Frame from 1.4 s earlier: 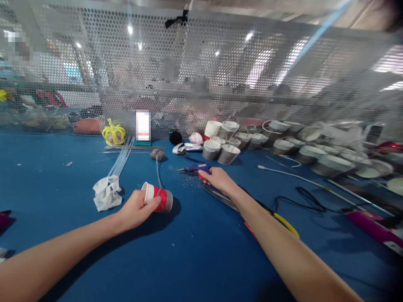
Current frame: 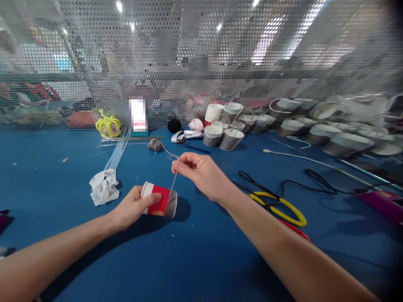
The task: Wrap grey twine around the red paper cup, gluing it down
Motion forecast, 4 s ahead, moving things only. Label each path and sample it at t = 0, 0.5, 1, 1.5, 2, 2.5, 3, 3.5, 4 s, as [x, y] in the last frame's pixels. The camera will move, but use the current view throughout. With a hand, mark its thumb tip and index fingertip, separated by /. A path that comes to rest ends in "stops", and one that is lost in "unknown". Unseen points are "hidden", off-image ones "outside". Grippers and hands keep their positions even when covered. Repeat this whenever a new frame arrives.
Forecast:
red paper cup: [160, 200] [161, 203] [162, 204] [162, 205] [161, 204] [160, 205] [160, 205] [153, 190] [153, 189]
grey twine strand: [176, 170] [177, 171] [174, 174] [172, 173] [169, 172] [166, 173] [164, 172] [157, 166] [157, 166]
left hand: [162, 195]/[160, 204] [165, 200]/[164, 209] [164, 205]/[163, 216] [164, 207]/[160, 219] [163, 208]/[155, 220] [161, 208]/[153, 221] [162, 204]/[158, 216] [157, 183]/[158, 189] [155, 181]/[162, 186]
right hand: [172, 162]/[174, 171] [172, 163]/[176, 173] [169, 169]/[173, 178] [167, 174]/[171, 182] [166, 179]/[171, 187] [163, 183]/[169, 191] [161, 187]/[170, 193] [166, 168]/[167, 166] [158, 198]/[160, 182]

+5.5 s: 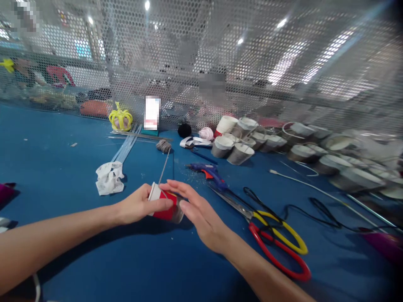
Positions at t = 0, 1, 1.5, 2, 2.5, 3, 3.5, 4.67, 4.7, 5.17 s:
red paper cup: [166, 205] [161, 194] stops
blue hot glue gun: [208, 172] [209, 163] [212, 188] [210, 199] [211, 203] [211, 209] [212, 207] [208, 214] [208, 214] [211, 209]
left hand: [173, 203]/[173, 212] [167, 191]/[157, 204] [166, 190]/[157, 203] [165, 188]/[161, 204] [166, 187]/[169, 199] [166, 186]/[170, 199] [166, 186]/[170, 199] [165, 186]/[163, 201] [165, 186]/[163, 202] [166, 187]/[171, 200]
right hand: [180, 200]/[167, 183] [213, 175]/[213, 167] [202, 198]/[202, 207] [199, 208]/[214, 226] [203, 214]/[203, 218] [200, 219]/[208, 228] [202, 214]/[204, 222] [206, 216]/[206, 230] [206, 216]/[206, 229] [206, 216]/[205, 223]

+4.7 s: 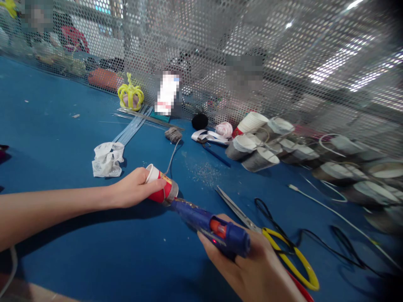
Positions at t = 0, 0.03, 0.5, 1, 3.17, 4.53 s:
blue hot glue gun: [213, 226] [213, 226] [218, 221] [218, 219] [221, 212] [224, 219]
left hand: [167, 181]/[161, 197] [167, 181]/[161, 198] [168, 183]/[171, 198] [168, 182]/[168, 198] [166, 194]/[162, 208] unknown
right hand: [210, 228]/[207, 244] [211, 229]/[207, 243] [210, 228]/[206, 234] [211, 225]/[205, 231] [219, 226]/[205, 225] [211, 230]/[225, 246]

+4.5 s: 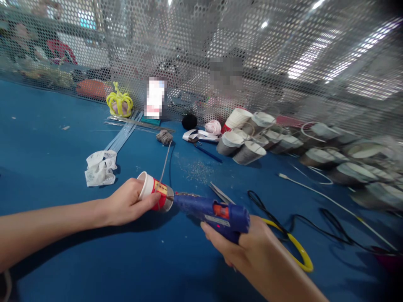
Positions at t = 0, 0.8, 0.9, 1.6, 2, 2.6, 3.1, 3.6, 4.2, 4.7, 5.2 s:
red paper cup: hidden [156, 192] [156, 192] [155, 188] [156, 190] [156, 194] [156, 196] [159, 198] [158, 202] stops
blue hot glue gun: [214, 212] [210, 205] [211, 208] [206, 219] [216, 194] [210, 162] [216, 170] stops
grey twine strand: [166, 163] [166, 163] [166, 163] [166, 163] [166, 163] [166, 163] [167, 161] [179, 168] [182, 170] [178, 172] [176, 171]
right hand: [204, 225]/[219, 239] [205, 220]/[202, 223] [204, 220]/[203, 226] [204, 223]/[199, 231] [205, 205]/[209, 213] [210, 163]/[217, 176] [163, 169]/[159, 187] [175, 163]/[176, 171] [180, 160]/[181, 170] [174, 167]/[177, 178] [170, 173]/[173, 183]

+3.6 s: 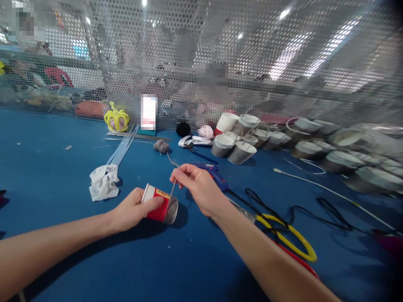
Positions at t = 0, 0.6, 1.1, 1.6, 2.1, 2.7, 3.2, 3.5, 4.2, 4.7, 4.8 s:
red paper cup: [161, 205] [160, 209] [162, 210] [161, 211] [160, 212] [161, 214] [161, 215] [161, 216] [162, 201] [161, 206] [161, 206]
grey twine strand: [176, 174] [178, 175] [175, 177] [172, 177] [169, 173] [167, 174] [166, 174] [166, 174] [170, 170] [161, 170] [161, 170]
left hand: [163, 198]/[156, 212] [165, 201]/[158, 214] [164, 210]/[159, 226] [162, 213]/[152, 230] [160, 217]/[153, 231] [160, 219]/[148, 230] [160, 218]/[148, 232] [161, 221]/[150, 233] [161, 215]/[169, 217] [164, 196]/[163, 210] [166, 202]/[164, 213]
right hand: [172, 170]/[174, 178] [176, 167]/[178, 176] [172, 174]/[175, 184] [168, 180]/[172, 189] [164, 187]/[168, 195] [162, 191]/[167, 199] [161, 193]/[167, 200] [161, 193]/[167, 201] [175, 181]/[167, 192] [166, 220]/[163, 192] [166, 225]/[159, 193]

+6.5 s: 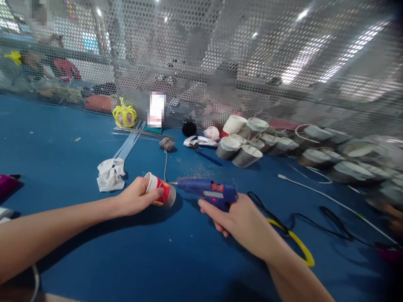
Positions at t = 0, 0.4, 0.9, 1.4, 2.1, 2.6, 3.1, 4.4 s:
blue hot glue gun: [210, 191] [207, 197] [207, 200] [207, 200] [203, 207] [203, 208] [203, 208] [207, 197]
left hand: [162, 190]/[157, 201] [163, 188]/[163, 200] [164, 187]/[164, 200] [164, 186]/[166, 199] [164, 186]/[170, 197] [163, 187]/[172, 195] [163, 186]/[169, 196] [163, 193]/[160, 205]
right hand: [201, 201]/[206, 213] [197, 206]/[208, 217] [202, 208]/[219, 228] [200, 207]/[210, 222] [202, 209]/[202, 222] [201, 210]/[201, 221] [201, 212]/[202, 221] [203, 201]/[207, 215]

